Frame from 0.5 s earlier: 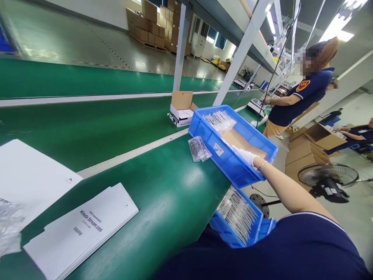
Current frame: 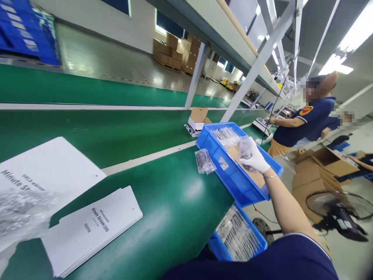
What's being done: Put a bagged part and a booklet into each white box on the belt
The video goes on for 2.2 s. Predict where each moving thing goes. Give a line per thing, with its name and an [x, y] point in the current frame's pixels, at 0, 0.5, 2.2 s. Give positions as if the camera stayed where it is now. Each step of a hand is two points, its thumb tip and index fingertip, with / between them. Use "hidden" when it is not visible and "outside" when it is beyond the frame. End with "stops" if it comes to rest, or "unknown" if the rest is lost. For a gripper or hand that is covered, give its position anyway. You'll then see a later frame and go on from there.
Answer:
white booklet: hidden [103, 191] outside
part in clear plastic bag: hidden [60, 206] outside
bunch of bagged parts: [247, 151] [187, 178] [176, 169]
right hand: [237, 159]/[246, 139] [190, 173]/[179, 176] outside

